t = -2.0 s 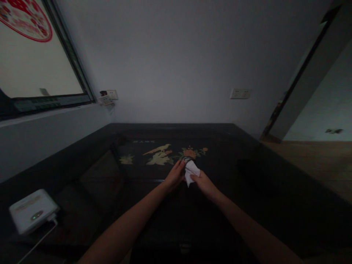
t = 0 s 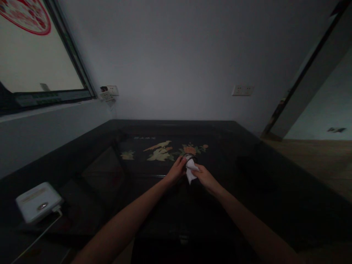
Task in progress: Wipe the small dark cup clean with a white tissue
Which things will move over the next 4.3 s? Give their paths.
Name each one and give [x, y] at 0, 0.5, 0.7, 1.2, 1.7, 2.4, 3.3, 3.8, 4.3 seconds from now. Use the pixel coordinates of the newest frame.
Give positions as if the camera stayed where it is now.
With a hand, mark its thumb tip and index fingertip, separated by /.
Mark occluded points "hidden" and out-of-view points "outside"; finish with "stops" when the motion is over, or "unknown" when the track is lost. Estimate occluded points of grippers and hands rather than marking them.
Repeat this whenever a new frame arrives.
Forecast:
white tissue: [191, 171] [190, 168] [192, 166] [193, 162] [193, 164] [190, 167] [189, 169] stops
left hand: [187, 158]/[187, 156] [183, 156]/[186, 156] [186, 159]/[188, 155] [190, 165]/[189, 159] [184, 157]/[191, 158] stops

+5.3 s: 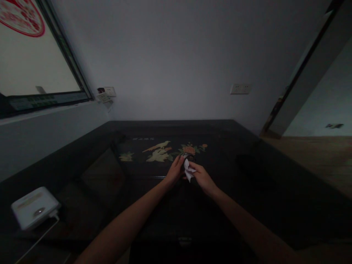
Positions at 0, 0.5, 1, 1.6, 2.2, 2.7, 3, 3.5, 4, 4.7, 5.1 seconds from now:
right hand: [188, 171]/[179, 165] [193, 171]/[185, 168] [191, 173]/[181, 171] [193, 171]/[183, 168] [191, 173]/[181, 170] [191, 175]/[183, 172] [194, 171]/[185, 168] [193, 173]/[183, 170] [191, 174]/[184, 175] [191, 174]/[181, 170] [191, 173]/[181, 170]

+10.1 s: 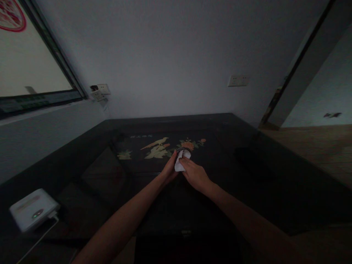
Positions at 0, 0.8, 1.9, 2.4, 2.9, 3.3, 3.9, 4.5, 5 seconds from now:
right hand: [184, 170]/[178, 160] [187, 164]/[181, 159] [187, 167]/[180, 163] [192, 164]/[185, 158] [190, 167]/[181, 160] [191, 165]/[183, 160] [190, 165]/[183, 157] [189, 165]/[183, 159] [190, 167]/[185, 168]

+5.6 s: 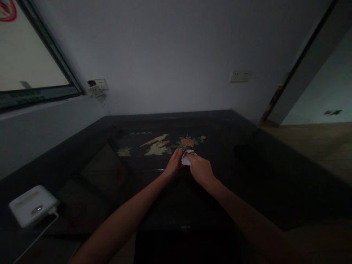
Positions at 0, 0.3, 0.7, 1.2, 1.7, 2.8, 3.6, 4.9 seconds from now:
white tissue: [186, 158] [187, 159] [186, 156] [187, 161] [190, 159] [186, 160] [186, 160] [199, 148]
left hand: [182, 150]/[185, 153] [181, 150]/[185, 152] [181, 150]/[185, 151] [183, 150]/[185, 151] [182, 150]/[186, 151] [181, 149]/[185, 151] [181, 150]/[185, 152] [175, 146]/[180, 146]
right hand: [192, 161]/[185, 155] [189, 165]/[186, 166] [190, 161]/[184, 155] [189, 164]/[184, 164] [192, 159]/[187, 156] [189, 163]/[182, 161] [189, 162]/[182, 161] [200, 148]/[198, 143]

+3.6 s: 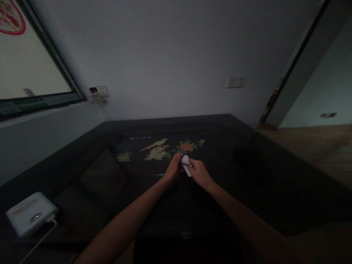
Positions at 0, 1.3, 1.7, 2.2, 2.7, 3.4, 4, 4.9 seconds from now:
small dark glass cup: [185, 158] [181, 155] [171, 151] [174, 157] [177, 156] [179, 158] [187, 166] [190, 157]
white tissue: [186, 164] [198, 152] [197, 153] [194, 153] [193, 159] [191, 159] [186, 155] [175, 155]
left hand: [180, 154]/[184, 156] [174, 150]/[179, 150] [161, 146]/[174, 147] [163, 149]/[181, 153] [168, 148]/[180, 153] [180, 155]/[181, 153] [193, 175]/[192, 159] [175, 151]/[171, 148]
right hand: [188, 166]/[182, 166] [199, 152]/[197, 147] [196, 154]/[196, 151] [194, 155]/[192, 153] [194, 157]/[193, 155] [199, 150]/[201, 145] [190, 162]/[187, 153] [196, 151]/[192, 151]

